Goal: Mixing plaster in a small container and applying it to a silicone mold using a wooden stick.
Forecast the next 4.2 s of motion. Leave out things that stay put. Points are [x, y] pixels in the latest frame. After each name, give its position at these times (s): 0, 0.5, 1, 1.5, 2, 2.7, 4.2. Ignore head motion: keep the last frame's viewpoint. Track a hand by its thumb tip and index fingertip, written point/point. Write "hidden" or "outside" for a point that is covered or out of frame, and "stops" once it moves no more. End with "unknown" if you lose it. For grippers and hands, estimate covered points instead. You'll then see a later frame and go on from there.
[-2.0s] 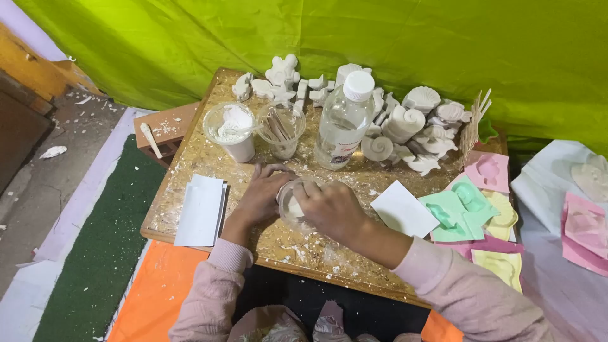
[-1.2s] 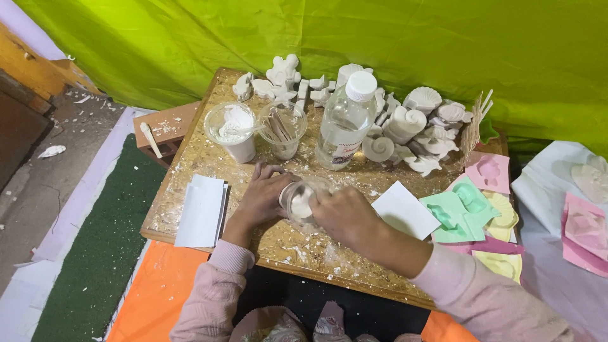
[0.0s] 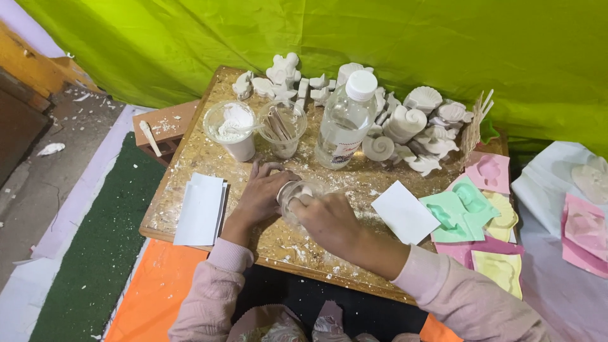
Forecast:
right hand: [303, 209]/[300, 210] [309, 199]/[306, 198] [307, 198]/[302, 197] [303, 189]/[304, 192] [319, 200]/[313, 199] [319, 196]/[316, 197] [314, 214]/[312, 214]

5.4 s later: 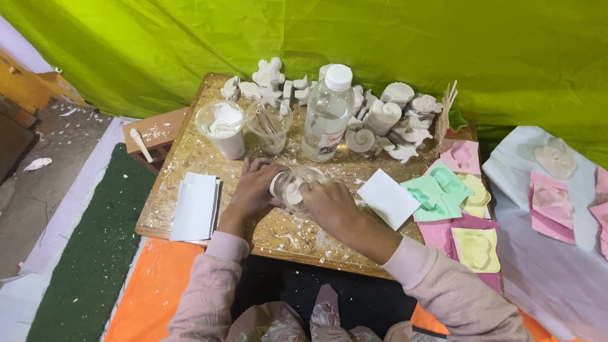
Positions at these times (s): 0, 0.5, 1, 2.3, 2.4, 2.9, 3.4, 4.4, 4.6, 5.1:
clear plastic mixing cup: [295, 188] [295, 192] [291, 196] [283, 198] [284, 200] [280, 200] [285, 194] [285, 188] [277, 187] [264, 176]
wooden stirring stick: hidden hidden hidden [295, 202] [296, 204] [293, 203] [305, 201] [320, 194] [304, 179] [264, 168]
mint green silicone mold: [424, 199] [424, 199] [424, 199] [446, 195] [448, 191] [329, 205] [318, 206] stops
left hand: [287, 212]/[288, 173] [286, 212]/[289, 174] [289, 213]/[291, 180] [282, 208]/[281, 180] [284, 207]/[284, 180] [284, 208]/[278, 171] [272, 204]/[283, 170] [258, 159]/[280, 159] [255, 160]/[277, 164] [236, 165]/[242, 170]
right hand: [309, 198]/[308, 196] [325, 201]/[315, 196] [319, 200]/[313, 195] [458, 201]/[466, 200] [464, 198]/[472, 197] [346, 198]/[345, 190] [320, 212]/[322, 197] [341, 206]/[342, 205] [321, 186]/[325, 185] [271, 158]/[276, 160]

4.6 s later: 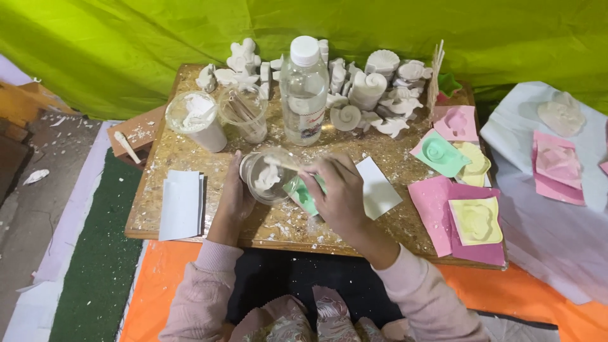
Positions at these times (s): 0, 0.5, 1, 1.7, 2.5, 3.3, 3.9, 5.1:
clear plastic mixing cup: [267, 176] [251, 165] stops
wooden stirring stick: [285, 165] [245, 158] [241, 159] [226, 156] [231, 158] [242, 144] [227, 154] [245, 105]
clear plastic spoon: [201, 116] [201, 116] [201, 116] [204, 123] [237, 108] [309, 152] [291, 150] [277, 163]
left hand: [240, 150]/[264, 152] [217, 158]/[226, 161] [238, 156]/[236, 146] [217, 151]/[213, 150] [220, 148]/[215, 149] [234, 130]/[232, 129] [223, 150]/[224, 152] [277, 199]/[230, 147]
right hand: [303, 171]/[307, 169] [249, 147]/[255, 148] [241, 136]/[242, 140] [179, 121]/[197, 120] [255, 107]/[258, 108] [320, 141]/[307, 152] [319, 143]/[301, 144] [303, 150]/[293, 157]

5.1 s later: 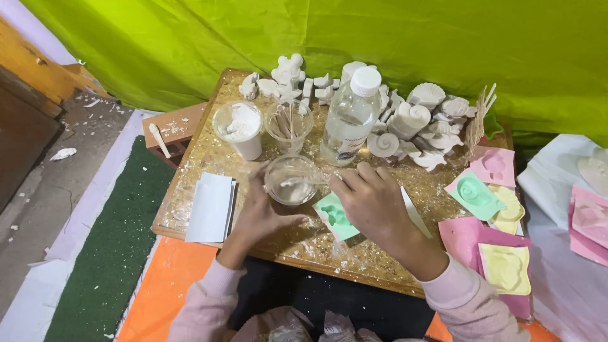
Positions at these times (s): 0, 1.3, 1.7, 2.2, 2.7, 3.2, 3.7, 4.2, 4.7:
clear plastic mixing cup: [292, 181] [331, 223] [330, 216] [331, 209] [326, 202] [320, 195] [325, 196] [336, 202] [335, 199]
clear plastic spoon: [310, 181] [351, 225] [351, 222] [357, 216] [354, 218] [356, 219] [366, 234] [362, 223] [370, 233]
left hand: [313, 221]/[272, 162] [321, 212]/[340, 205] [314, 200]/[336, 199] [316, 189]/[336, 186] [313, 185]/[330, 180] [305, 177]/[323, 172] [313, 176]/[330, 172] [331, 177]/[340, 179] [328, 172]/[340, 176]
right hand: [347, 177]/[335, 181] [360, 234]/[359, 230] [366, 231]/[359, 226] [372, 224]/[365, 218] [376, 233]/[368, 225] [375, 240]/[372, 230] [386, 252]/[385, 245] [379, 241]/[379, 235] [396, 257]/[394, 249]

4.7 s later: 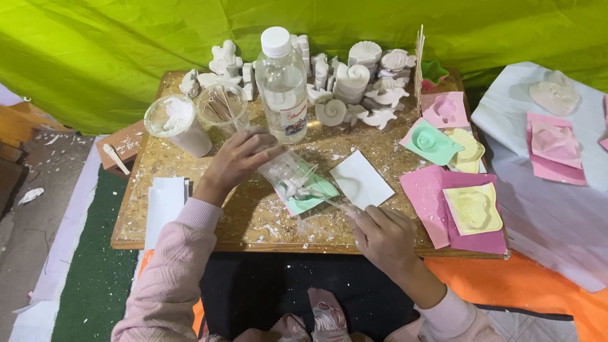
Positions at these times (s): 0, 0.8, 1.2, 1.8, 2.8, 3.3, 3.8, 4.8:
clear plastic mixing cup: [286, 172] [278, 169] [279, 168] [291, 177] [285, 171] [283, 169] [280, 169] [276, 165]
clear plastic spoon: [322, 198] [310, 197] [319, 196] [307, 185] [313, 188] [322, 195] [321, 195] [304, 192]
left hand: [270, 146]/[284, 148] [260, 147]/[273, 143] [264, 148]/[276, 144] [280, 152]/[291, 151] [271, 147]/[280, 149] [273, 144]/[279, 147] [263, 142]/[278, 143] [264, 141]/[272, 139]
right hand: [351, 215]/[349, 208] [333, 213]/[331, 209] [349, 208]/[345, 200] [324, 194]/[320, 191] [343, 203]/[334, 196] [355, 207]/[350, 201] [361, 199]/[344, 204] [322, 203]/[319, 200]

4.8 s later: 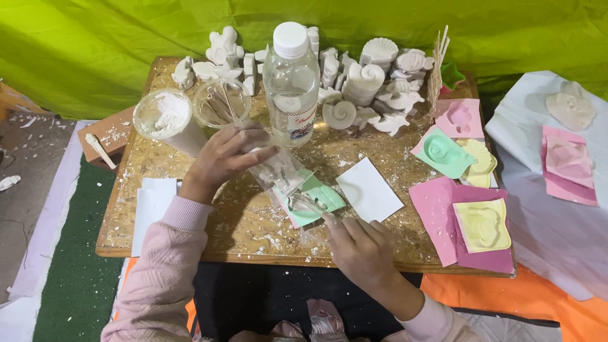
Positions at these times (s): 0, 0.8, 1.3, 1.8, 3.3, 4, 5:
clear plastic spoon: [312, 207] [309, 204] [315, 211] [319, 209] [299, 181] [299, 186] [311, 193]
left hand: [268, 146]/[277, 146] [262, 143]/[270, 144] [257, 139]/[270, 142] [260, 141]/[272, 143] [268, 140]/[275, 134] [264, 134]/[278, 132] [273, 144]/[286, 143]
right hand: [330, 220]/[327, 217] [325, 222]/[320, 212] [335, 226]/[329, 216] [344, 214]/[333, 214] [308, 174]/[308, 179] [309, 188]/[303, 193] [330, 199]/[322, 199]

